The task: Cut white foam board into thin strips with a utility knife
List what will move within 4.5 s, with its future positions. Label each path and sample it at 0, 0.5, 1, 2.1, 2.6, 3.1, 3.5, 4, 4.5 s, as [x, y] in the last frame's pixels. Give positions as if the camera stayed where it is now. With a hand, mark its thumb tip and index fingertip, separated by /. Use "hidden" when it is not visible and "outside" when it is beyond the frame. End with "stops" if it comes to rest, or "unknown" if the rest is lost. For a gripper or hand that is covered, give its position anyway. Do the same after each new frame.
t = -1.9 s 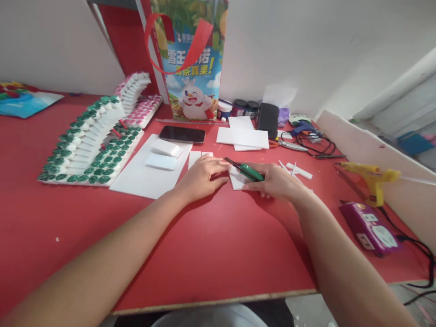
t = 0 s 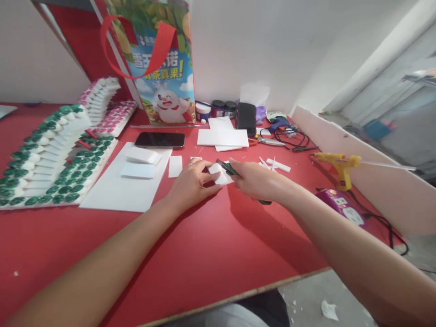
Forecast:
green utility knife: [238, 178] [238, 177] [247, 187] [255, 159] [260, 155] [253, 164] [259, 159] [235, 173] [263, 160]
small white foam board rectangle: [223, 174] [223, 174] [225, 172] [242, 173] [242, 173] [240, 173] [231, 181] [234, 184] [241, 158]
white foam board strip: hidden hidden hidden [219, 169] [198, 164] [200, 159] [202, 161] [194, 151] [198, 154]
left hand: [221, 183]/[220, 180] [220, 183]/[219, 180] [221, 183]/[220, 180] [220, 182]/[220, 151] [202, 170]/[195, 150] [204, 168]/[196, 144] [208, 173]/[201, 147] [199, 162]/[188, 137] [202, 164]/[190, 138]
right hand: [235, 178]/[229, 172] [233, 179]/[231, 181] [243, 189]/[241, 192] [243, 158]/[252, 162] [249, 169]/[255, 159] [248, 183]/[254, 171] [247, 174]/[250, 162] [231, 195]/[240, 178] [249, 157]/[254, 159]

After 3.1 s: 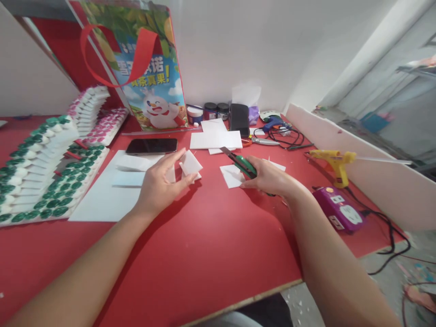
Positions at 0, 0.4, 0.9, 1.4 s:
green utility knife: [246, 166] [251, 160] [228, 176] [255, 162]
small white foam board rectangle: [233, 175] [225, 185] [227, 187] [233, 161]
white foam board strip: [191, 164] [193, 166] [184, 156] [188, 159]
left hand: [195, 173]/[186, 149] [199, 178]/[191, 152] [189, 167]/[177, 143] [192, 169]/[179, 144]
right hand: [242, 185]/[248, 173] [240, 176]/[243, 164] [225, 198]/[233, 181] [241, 160]/[246, 161]

